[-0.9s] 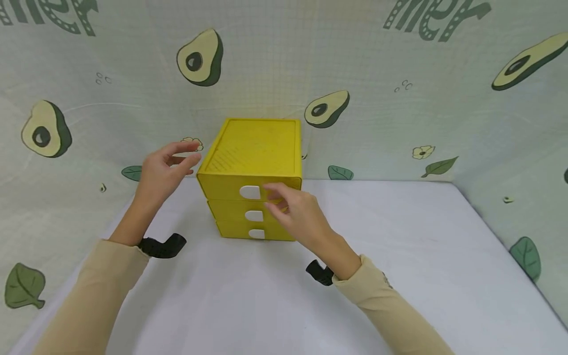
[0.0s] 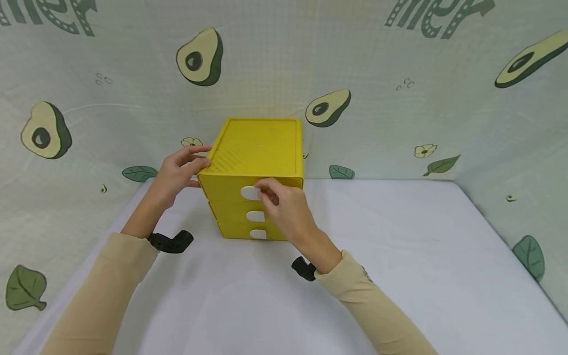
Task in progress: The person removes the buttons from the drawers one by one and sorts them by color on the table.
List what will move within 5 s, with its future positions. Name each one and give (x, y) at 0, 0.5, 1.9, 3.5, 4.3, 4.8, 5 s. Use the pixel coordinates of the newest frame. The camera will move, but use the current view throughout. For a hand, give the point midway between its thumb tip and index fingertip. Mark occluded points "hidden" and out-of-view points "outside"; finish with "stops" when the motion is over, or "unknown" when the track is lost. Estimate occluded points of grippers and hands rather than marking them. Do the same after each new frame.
yellow plastic drawer with white handle: (251, 188) (250, 191) (245, 209) (245, 225) stops
right hand: (257, 193) (256, 196) (251, 228) (251, 250) (249, 254) unknown

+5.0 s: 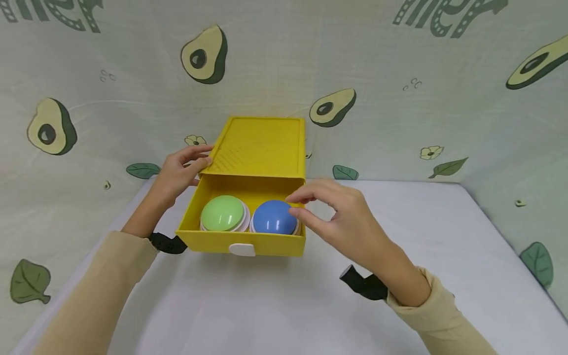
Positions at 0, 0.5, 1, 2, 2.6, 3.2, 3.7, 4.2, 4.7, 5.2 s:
blue button with white base: (275, 219) (275, 219) (275, 220) (275, 217) (274, 212) (282, 201) (316, 199) (332, 207) (338, 213) (339, 215)
right hand: (291, 214) (277, 222) (269, 232) (269, 230) (267, 223) (279, 209) (318, 207) (336, 212) (339, 217) (337, 220)

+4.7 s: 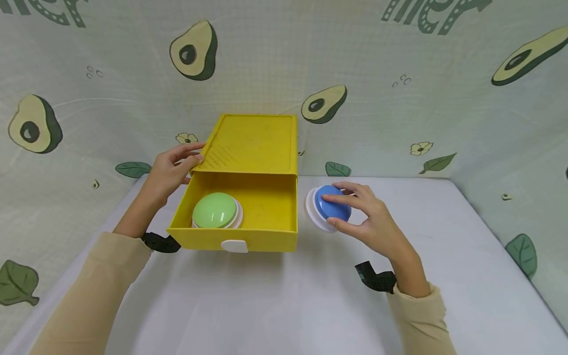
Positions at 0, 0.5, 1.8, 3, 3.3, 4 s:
blue button with white base: (329, 208) (331, 211) (324, 227) stops
right hand: (330, 212) (329, 216) (320, 230) (322, 227) (322, 222) (307, 206)

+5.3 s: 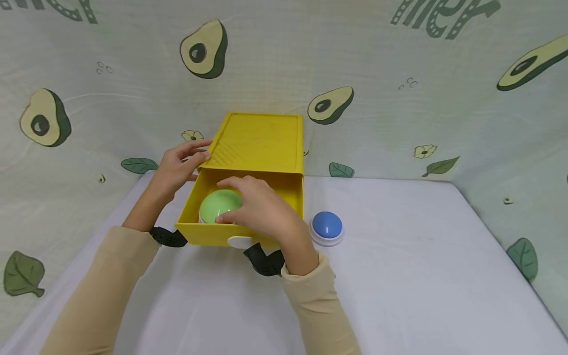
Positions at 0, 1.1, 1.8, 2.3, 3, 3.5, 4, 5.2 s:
green button with white base: (221, 209) (220, 211) (219, 210) (224, 207) (225, 194) (242, 185) (275, 188) (354, 202)
right hand: (215, 203) (216, 213) (214, 212) (218, 211) (220, 193) (241, 182) (275, 186) (362, 203)

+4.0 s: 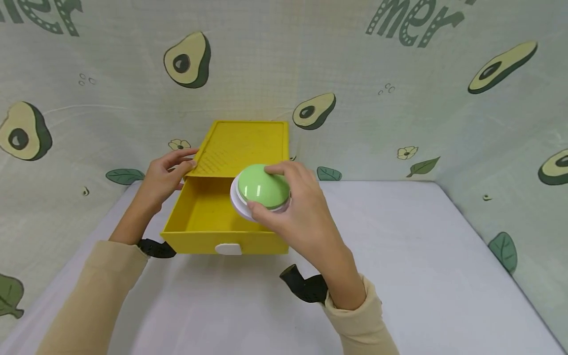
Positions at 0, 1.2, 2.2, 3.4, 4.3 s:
green button with white base: (261, 192) (340, 203) (362, 210) (355, 229) (355, 230)
right hand: (259, 191) (345, 204) (366, 210) (358, 228) (358, 228)

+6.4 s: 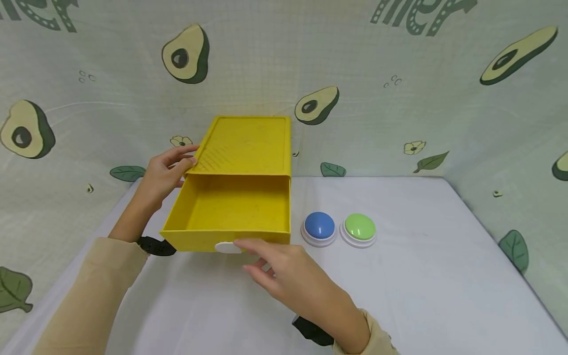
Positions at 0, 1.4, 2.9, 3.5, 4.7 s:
yellow plastic drawer with white handle: (231, 226) (230, 226) (232, 214) (234, 204) (238, 192)
right hand: (239, 263) (231, 252) (235, 234) (238, 220) (243, 197)

